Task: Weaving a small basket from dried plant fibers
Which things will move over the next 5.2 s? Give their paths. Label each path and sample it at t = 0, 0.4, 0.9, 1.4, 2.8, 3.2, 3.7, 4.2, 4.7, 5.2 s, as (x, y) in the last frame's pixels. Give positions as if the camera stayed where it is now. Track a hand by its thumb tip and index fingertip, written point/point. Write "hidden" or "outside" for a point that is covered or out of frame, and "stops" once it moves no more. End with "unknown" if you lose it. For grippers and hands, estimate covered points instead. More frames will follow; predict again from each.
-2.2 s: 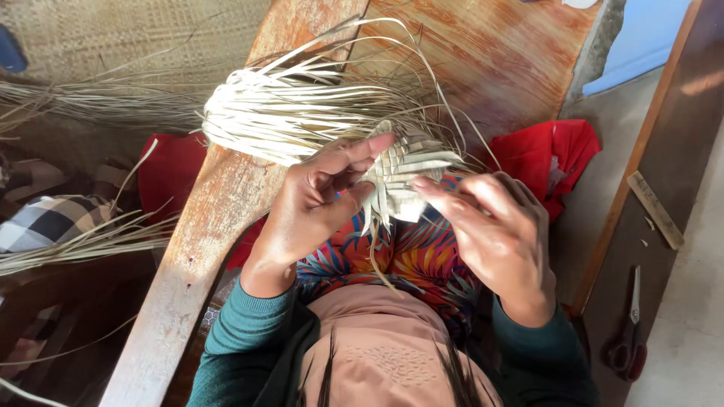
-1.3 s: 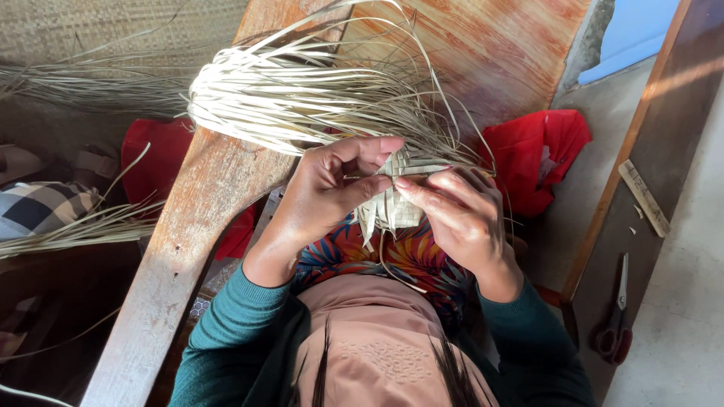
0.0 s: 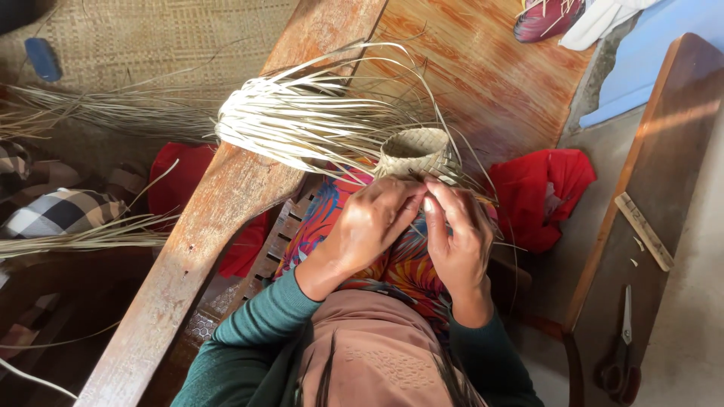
small woven basket: (416, 157) (418, 159) (426, 166) (407, 162) (391, 152) (391, 149) (388, 152) (386, 154) (387, 164) (369, 211)
left hand: (422, 200)/(425, 190) (429, 206)/(427, 200) (444, 201)/(442, 195) (381, 184)/(378, 186) (365, 173)/(365, 167) (363, 171)/(356, 160) (350, 172)/(335, 157) (351, 177)/(339, 162) (354, 184)/(342, 171) (348, 216)/(341, 208)
right hand: (426, 199)/(427, 180) (439, 197)/(435, 194) (449, 203)/(447, 198) (409, 191)/(412, 187) (393, 174)/(397, 174) (387, 168)/(391, 168) (384, 170)/(389, 172) (384, 168)/(389, 176) (384, 180)/(388, 186) (370, 220)/(370, 205)

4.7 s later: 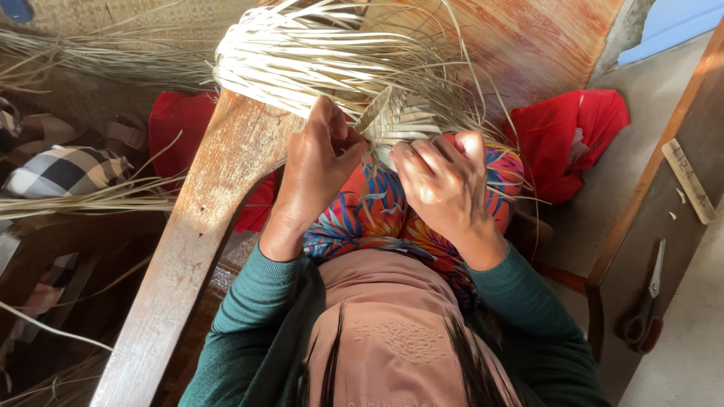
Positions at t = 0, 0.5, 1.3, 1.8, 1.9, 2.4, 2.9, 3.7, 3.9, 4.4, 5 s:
small woven basket: (396, 123) (377, 174) (385, 172) stops
small metal weaving tool: hidden hidden hidden hidden hidden (421, 189) (421, 190) (402, 192) stops
left hand: (358, 148)/(342, 133) (354, 179)/(345, 171) (361, 177)/(362, 172) (365, 180)/(365, 171) (366, 185)/(366, 173) (365, 185)/(367, 179) (366, 185)/(367, 171) (365, 183)/(372, 177) (369, 182)/(371, 177) (365, 180)/(369, 181) (364, 177)/(363, 175)
right hand: (392, 144)/(397, 151) (378, 184)/(378, 167) (386, 182)/(376, 161) (390, 184)/(379, 162) (391, 186)/(379, 162) (385, 193)/(400, 141) (384, 198)/(413, 153) (376, 193)/(385, 188) stops

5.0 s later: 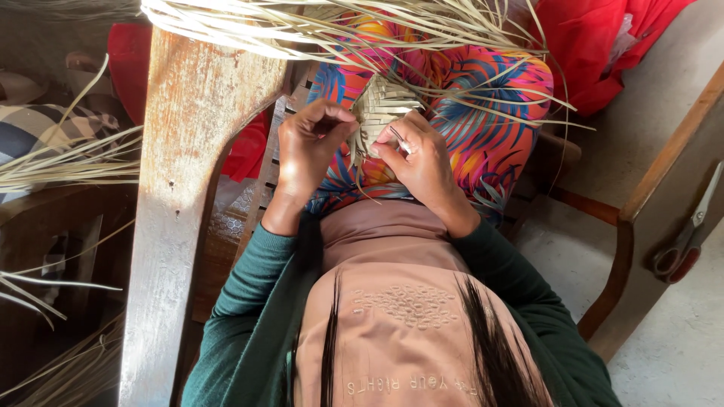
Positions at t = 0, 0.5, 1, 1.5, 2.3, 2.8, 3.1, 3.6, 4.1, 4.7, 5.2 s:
small woven basket: (382, 112) (381, 111) (380, 108) (380, 109) (381, 108) (381, 110) (384, 109) (386, 110) (357, 101) (335, 126) (335, 106)
small metal weaving tool: (399, 140) (403, 137) (400, 136) (401, 138) (397, 138) (396, 139) (396, 138) (417, 134) (409, 134) (398, 143) (401, 133)
left hand: (353, 125)/(351, 123) (349, 130)/(353, 120) (352, 125)/(360, 115) (354, 121)/(362, 118) (352, 124)/(353, 120) (351, 125)/(348, 125) (359, 122)/(356, 120) (361, 128)/(356, 126) (358, 133)/(354, 135) (354, 161)/(358, 149) (348, 154)/(344, 139)
right hand: (372, 145)/(379, 141) (372, 145)/(380, 139) (370, 146)/(379, 136) (369, 146)/(377, 138) (368, 145)/(377, 137) (366, 145)/(378, 138) (369, 144)/(379, 136) (379, 135)/(383, 127) (364, 130)/(370, 124) (368, 146)/(371, 145) (365, 131)/(371, 124)

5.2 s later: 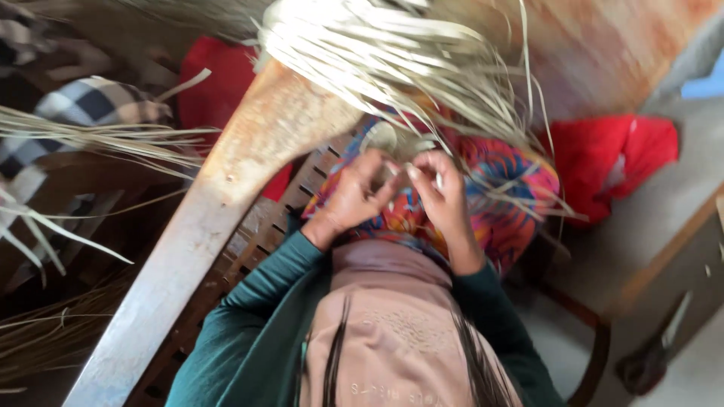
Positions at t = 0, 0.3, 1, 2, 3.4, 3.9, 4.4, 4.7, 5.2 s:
small woven basket: (396, 141) (403, 145) (442, 155) (445, 165) (437, 155) (428, 160) (437, 173) stops
small metal weaving tool: (439, 180) (440, 181) (479, 220) (485, 221) (470, 217) (443, 226) hidden hidden hidden
left hand: (398, 181)/(398, 168) (404, 172)/(392, 161) (439, 187)/(430, 174) (445, 190)/(420, 191) (422, 190)/(421, 166) (415, 200)/(418, 168) (418, 212)/(422, 189) stops
right hand: (410, 169)/(416, 166) (407, 169)/(413, 163) (444, 189)/(448, 188) (456, 190)/(459, 194) (436, 189)/(438, 187) (448, 226)/(455, 224) (464, 199)/(454, 192) (461, 210)/(447, 191) (460, 208)/(448, 192)

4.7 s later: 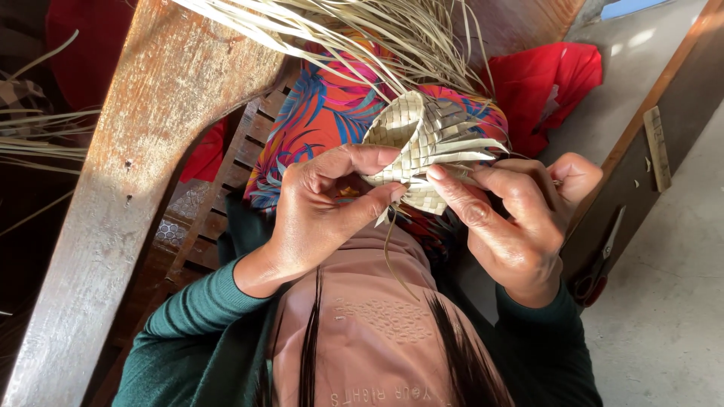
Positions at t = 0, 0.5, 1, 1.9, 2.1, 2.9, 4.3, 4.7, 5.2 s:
small woven basket: (419, 147) (414, 150) (408, 146) (423, 144) (421, 151) (408, 149) (391, 133) (390, 160) (393, 140)
small metal weaving tool: hidden hidden hidden (452, 211) (470, 202) (457, 184) (449, 161) (457, 166) (452, 167)
left hand: (395, 196)/(398, 162) (395, 197)/(400, 167) (395, 190)/(397, 154) (400, 180)/(397, 157) (401, 179)/(404, 153) (397, 173)/(403, 150) (403, 162)/(384, 163) (379, 134)/(370, 168) (391, 161)/(367, 171)
right hand: (445, 186)/(430, 167) (443, 183)/(431, 167) (450, 184)/(421, 162) (428, 192)/(430, 184) (433, 178)/(439, 171) (415, 158)/(421, 163) (403, 151)/(413, 155) (420, 150)/(421, 151) (409, 145)/(415, 150)

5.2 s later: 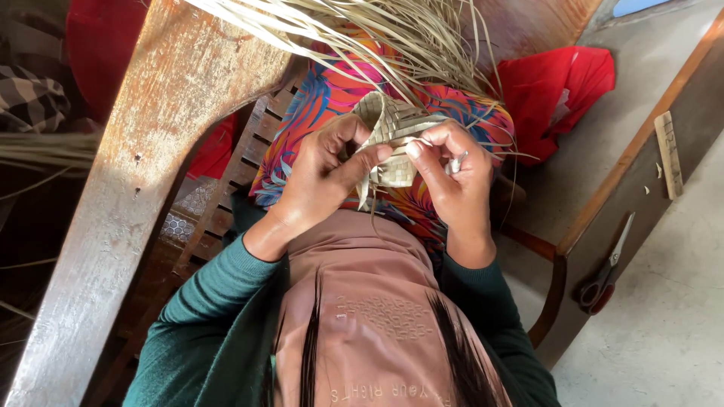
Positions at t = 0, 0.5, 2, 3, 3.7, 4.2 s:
small woven basket: (391, 139) (365, 171) (378, 180) (400, 219) (562, 258) (385, 154)
bundle of dried fiber strips: (353, 27) (353, 27) (353, 27) outside (332, 115) (319, 85)
left hand: (390, 159)/(366, 169) (352, 135)/(365, 159) (383, 143)/(384, 139) outside (329, 131)/(349, 117) (306, 227)/(300, 216)
right hand: (408, 144)/(415, 149) (398, 157)/(408, 149) (393, 158)/(404, 160) (405, 168)/(399, 136) (638, 200)/(623, 170) (414, 141)/(420, 125)

